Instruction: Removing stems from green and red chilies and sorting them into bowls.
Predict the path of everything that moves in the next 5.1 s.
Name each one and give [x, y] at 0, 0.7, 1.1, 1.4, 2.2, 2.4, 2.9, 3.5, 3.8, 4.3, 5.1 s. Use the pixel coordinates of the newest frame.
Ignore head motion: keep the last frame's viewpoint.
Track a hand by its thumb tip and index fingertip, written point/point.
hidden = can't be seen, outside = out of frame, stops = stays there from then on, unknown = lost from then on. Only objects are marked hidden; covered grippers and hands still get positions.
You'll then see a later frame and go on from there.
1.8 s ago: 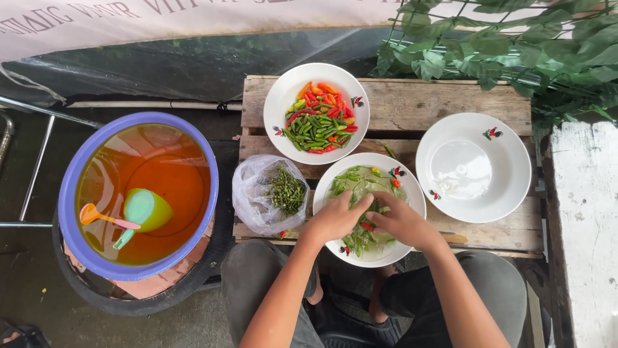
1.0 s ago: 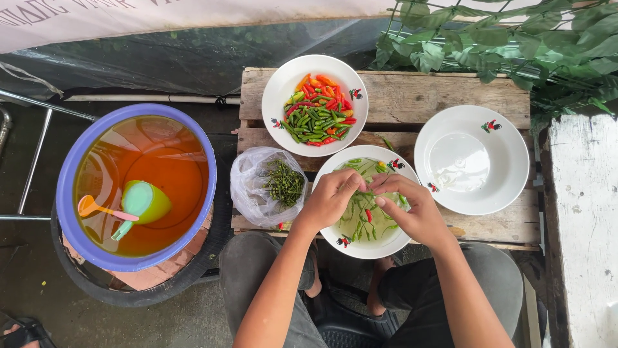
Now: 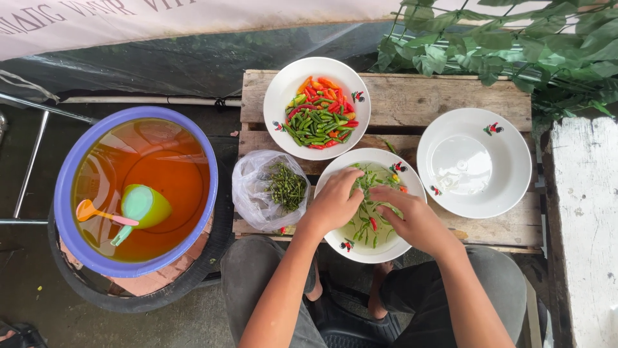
single green chili: [390, 147] [390, 147] [390, 147] [390, 147] [390, 147] [390, 147] [390, 147] [396, 133] [389, 141] hidden hidden
left hand: [359, 189]/[364, 172] [358, 196]/[350, 182] [355, 187]/[362, 191] [352, 186]/[363, 190] [357, 180]/[363, 189] [356, 184]/[360, 194] [366, 198]/[367, 207] [361, 199]/[369, 196] [357, 193]/[363, 189] [353, 191]/[346, 172] [360, 189]/[367, 189]
right hand: [378, 207]/[367, 197] [360, 206]/[371, 187] [369, 205]/[364, 194] [377, 207]/[366, 202] [383, 203]/[379, 204] [385, 192]/[380, 197] [401, 139]/[396, 138] [395, 133]/[389, 127] [391, 142]/[384, 132] [389, 188]/[386, 169] [385, 206]/[370, 202]

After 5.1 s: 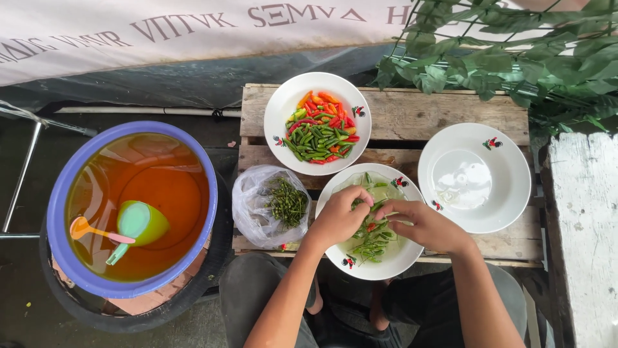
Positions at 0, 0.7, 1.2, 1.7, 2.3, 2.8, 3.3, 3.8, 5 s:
left hand: [365, 208]/[372, 208] [358, 205]/[358, 193] [383, 215]/[355, 210] [366, 194]/[373, 209] [367, 201]/[369, 210] [378, 211]/[372, 210] [374, 212]/[371, 206] [375, 218]/[378, 209] [366, 217]/[364, 222]
right hand: [390, 226]/[375, 221] [399, 210]/[391, 192] [371, 223]/[383, 199] [387, 204]/[375, 200] [390, 226]/[379, 220] [392, 241]/[385, 231] [381, 224]/[374, 220] [382, 215]/[379, 210] [392, 208]/[387, 211]

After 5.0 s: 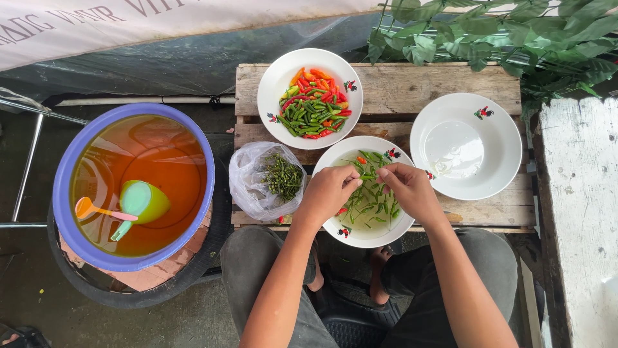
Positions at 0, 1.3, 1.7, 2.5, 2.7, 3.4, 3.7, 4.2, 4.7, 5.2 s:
left hand: [357, 181]/[355, 186] [355, 178]/[357, 184] [355, 179]/[358, 180] [360, 180]/[362, 187] [356, 176]/[358, 181] [357, 181]/[361, 182] [360, 185]/[363, 186] [360, 180]/[364, 185] [356, 176]/[362, 175] [358, 181]/[364, 178]
right hand: [382, 173]/[378, 177] [377, 179]/[376, 177] [382, 179]/[376, 176] [370, 184]/[368, 180] [376, 182]/[375, 179] [374, 174]/[372, 172] [373, 182]/[373, 179] [368, 184]/[367, 179] [379, 178]/[375, 174] [373, 184]/[370, 180]

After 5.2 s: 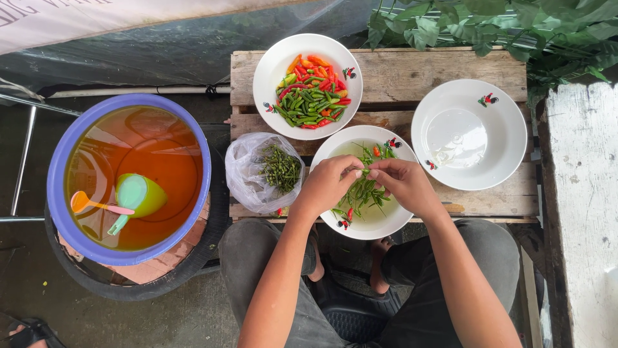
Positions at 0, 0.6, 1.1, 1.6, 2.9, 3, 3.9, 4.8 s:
small green chili with stem: [366, 171] [367, 170] [372, 168] [375, 169] [321, 156] [311, 158] hidden hidden
left hand: [358, 172]/[363, 169] [359, 172]/[364, 175] [367, 167]/[372, 171] [371, 168]/[373, 164] [277, 174]/[271, 167] [271, 170]/[265, 167] [282, 177]/[296, 163] [357, 172]/[361, 157]
right hand: [373, 175]/[369, 172] [371, 176]/[371, 169] [374, 168]/[373, 166] [376, 169]/[373, 165] [320, 157]/[318, 150] [311, 162]/[308, 154] [352, 145]/[351, 133] [369, 174]/[366, 153]

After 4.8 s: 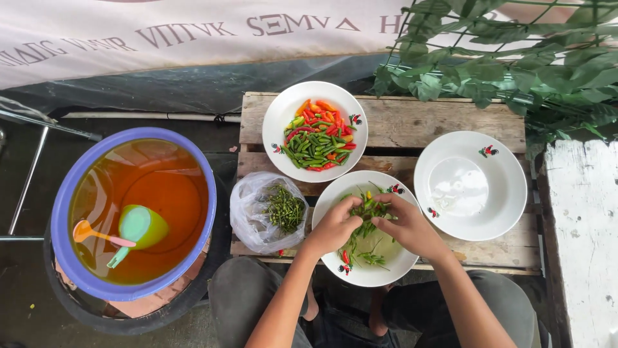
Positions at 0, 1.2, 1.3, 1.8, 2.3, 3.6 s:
left hand: [363, 220]/[366, 203] [356, 198]/[340, 203] [364, 199]/[345, 204] [349, 185]/[363, 194] [359, 202]/[360, 225] [363, 214]/[367, 206]
right hand: [374, 221]/[371, 199] [381, 207]/[383, 190] [379, 208]/[382, 187] [371, 204]/[364, 196] [386, 202]/[376, 215] [375, 227]/[372, 225]

